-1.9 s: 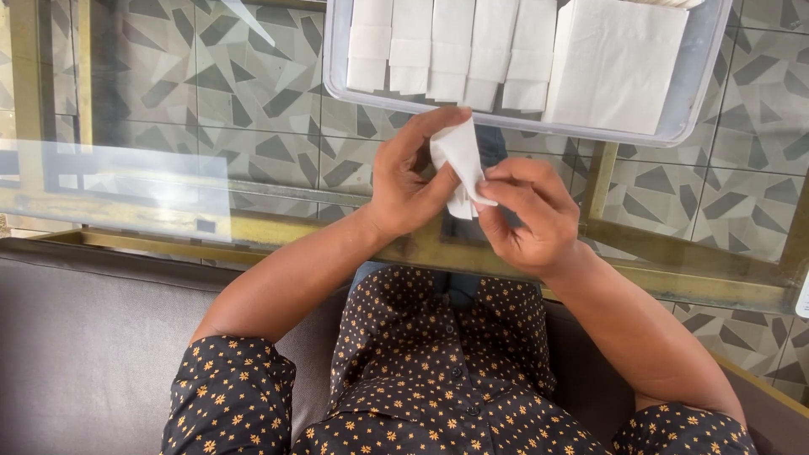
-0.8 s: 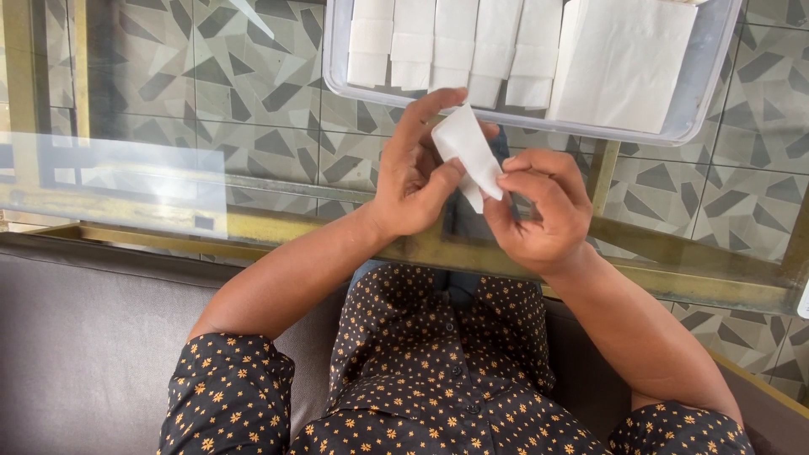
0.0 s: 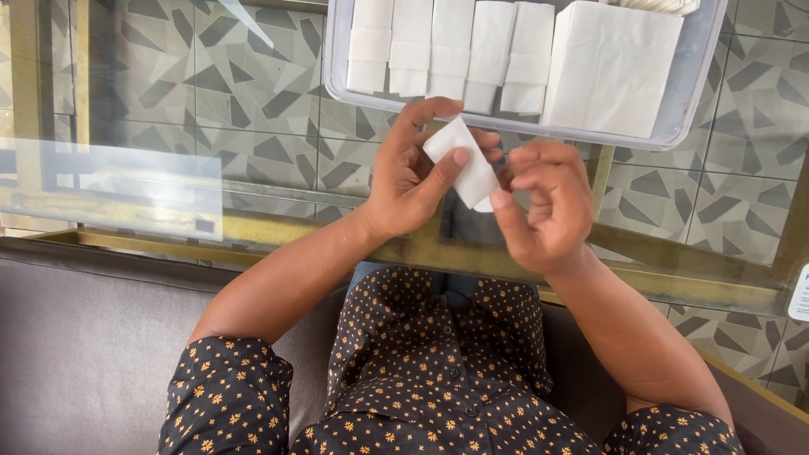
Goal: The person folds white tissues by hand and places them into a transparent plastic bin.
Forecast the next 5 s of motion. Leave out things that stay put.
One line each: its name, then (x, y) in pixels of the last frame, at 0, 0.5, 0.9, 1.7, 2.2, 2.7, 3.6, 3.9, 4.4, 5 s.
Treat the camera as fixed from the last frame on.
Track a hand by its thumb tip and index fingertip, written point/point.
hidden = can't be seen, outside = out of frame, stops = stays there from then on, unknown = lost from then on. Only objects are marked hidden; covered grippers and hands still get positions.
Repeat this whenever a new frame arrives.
folded white tissue: (464, 162) (475, 162) (484, 162) (475, 183) (479, 176) (481, 171) stops
left hand: (463, 152)/(459, 103) (457, 141)/(456, 96) (457, 146)/(450, 103) (446, 183)/(449, 162) (482, 195)/(477, 165) (479, 187)/(475, 172) (477, 185)/(477, 190) (475, 189)/(480, 190) (476, 187)/(472, 193) (475, 193)/(471, 197)
right hand: (504, 192)/(512, 181) (497, 176)/(519, 165) (512, 169)/(527, 156) (516, 181)/(515, 164) (496, 200)/(493, 197) (498, 200)/(492, 193) (502, 197)/(496, 195) (499, 198)/(500, 189) (505, 197)/(489, 190) (478, 209)/(488, 173)

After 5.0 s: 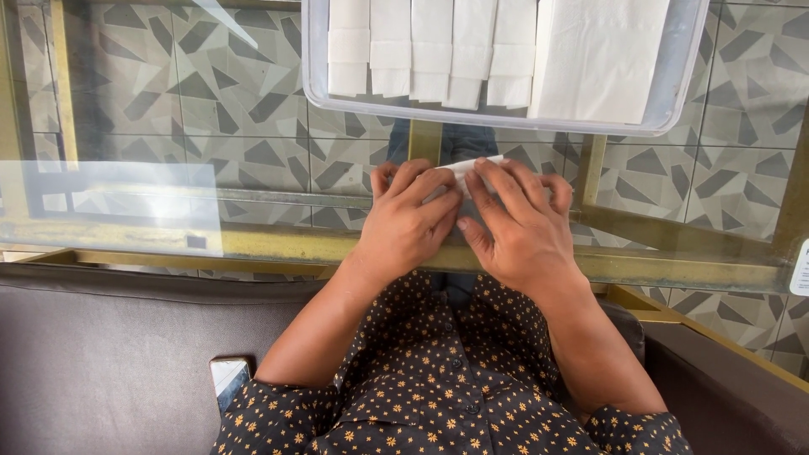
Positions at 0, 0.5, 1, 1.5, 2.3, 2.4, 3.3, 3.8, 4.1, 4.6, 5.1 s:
folded white tissue: (460, 173) (453, 187) (453, 187) (453, 187) (469, 186) (474, 188) (473, 184) (477, 181) (472, 185) (477, 182) (479, 181)
left hand: (458, 199)/(454, 202) (422, 233)/(421, 229) (452, 237)/(433, 184) (436, 223)/(439, 184) (467, 209)/(468, 166) (474, 205)/(474, 167) (469, 195)/(477, 179) (467, 201)/(478, 182) (464, 207)/(475, 191) (472, 196)/(475, 177) (472, 193)/(477, 179)
right hand: (461, 215)/(470, 178) (450, 230)/(465, 178) (455, 236)/(471, 180) (453, 237)/(472, 182) (498, 192)/(506, 162) (495, 191)/(502, 159) (482, 178)/(493, 181) (480, 175)/(495, 179) (492, 171)/(494, 171) (489, 182)/(490, 167) (488, 182)/(492, 170)

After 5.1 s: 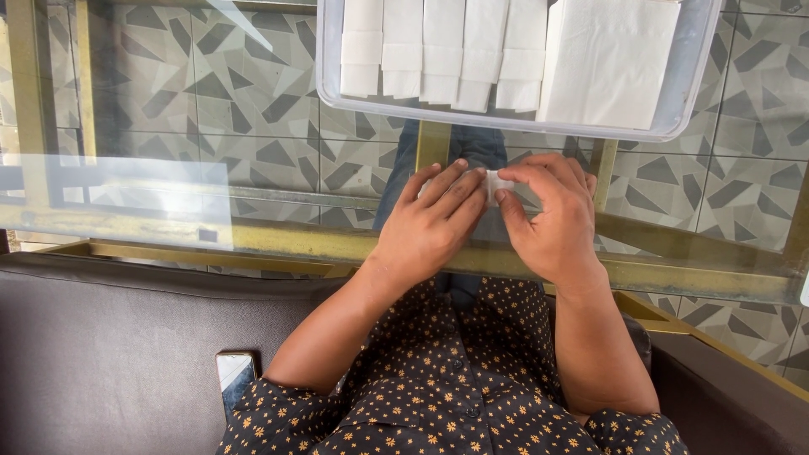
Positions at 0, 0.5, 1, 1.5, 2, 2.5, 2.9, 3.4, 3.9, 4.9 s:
folded white tissue: (489, 187) (479, 183) (472, 190) (470, 195) (468, 195) (466, 197) (467, 196) (473, 195) (475, 194) (468, 216)
left hand: (482, 198)/(487, 185) (483, 210)/(484, 201) (469, 236)/(484, 205) (473, 254)/(488, 210) (458, 258)/(460, 218) (447, 232)/(441, 194) (457, 242)/(454, 194) (468, 249)/(474, 202) (468, 247)/(474, 201) (458, 231)/(436, 202)
right hand: (499, 188)/(502, 176) (498, 188)/(504, 182) (503, 198)/(505, 172) (497, 220)/(516, 170) (461, 241)/(479, 179) (462, 239)/(479, 180) (461, 240)/(477, 181) (490, 230)/(517, 166) (492, 235)/(510, 178) (477, 243)/(467, 207)

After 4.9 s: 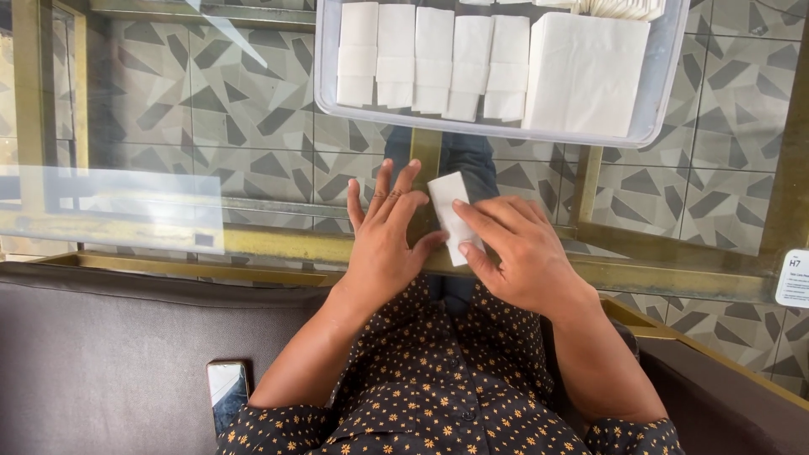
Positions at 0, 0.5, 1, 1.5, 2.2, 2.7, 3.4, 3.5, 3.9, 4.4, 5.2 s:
left hand: (446, 234)/(425, 206) (454, 238)/(443, 217) (450, 239)/(448, 213) (448, 242)/(452, 218) (454, 230)/(450, 219) (455, 233)/(448, 222) (456, 233)/(448, 223) (454, 230)/(450, 217) (456, 226)/(452, 225) (452, 233)/(454, 228) (432, 244)/(421, 230)
right hand: (464, 244)/(454, 210) (464, 238)/(461, 213) (464, 241)/(463, 215) (465, 241)/(469, 230) (461, 229)/(474, 229) (466, 225)/(474, 223) (466, 218)/(475, 215) (465, 220)/(475, 214) (463, 225)/(471, 214) (465, 236)/(469, 217) (458, 245)/(458, 250)

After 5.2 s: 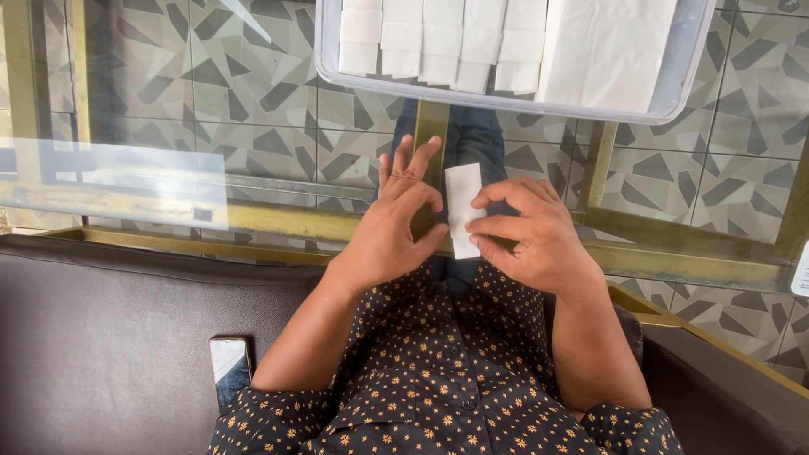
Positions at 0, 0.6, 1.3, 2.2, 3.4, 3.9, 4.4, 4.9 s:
left hand: (447, 229)/(436, 214) (456, 232)/(447, 216) (464, 216)/(464, 210) (462, 227)/(459, 214) (460, 236)/(458, 229) (461, 233)/(456, 226) (458, 232)/(457, 230) (461, 233)/(458, 218)
right hand: (475, 230)/(474, 236) (476, 223)/(477, 209) (474, 217)/(481, 201) (468, 214)/(482, 199) (464, 208)/(484, 198) (474, 220)/(485, 222) (474, 231)/(472, 221) (479, 233)/(469, 223)

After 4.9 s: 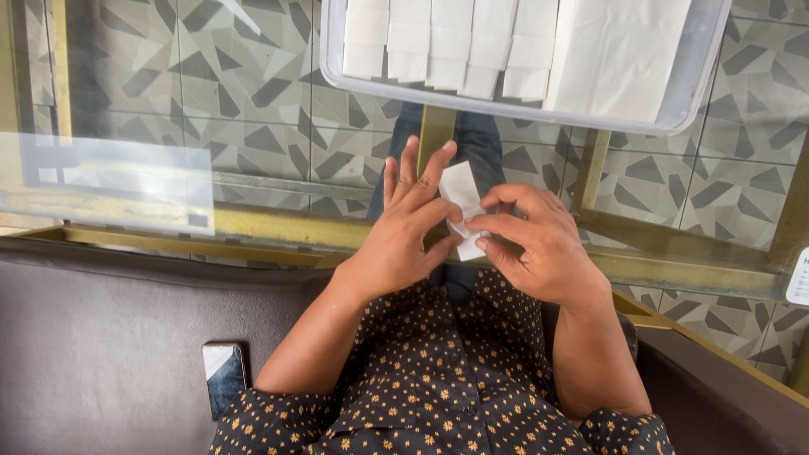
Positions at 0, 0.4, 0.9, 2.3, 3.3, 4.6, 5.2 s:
left hand: (462, 236)/(460, 221) (463, 236)/(461, 212) (463, 226)/(459, 223) (466, 237)/(460, 238) (441, 240)/(427, 210) (450, 203)/(447, 208) (443, 204)/(443, 210)
right hand: (481, 236)/(471, 227) (482, 228)/(472, 230) (480, 225)/(477, 226) (474, 237)/(467, 237) (474, 246)/(467, 220) (460, 237)/(462, 213) (464, 236)/(455, 206)

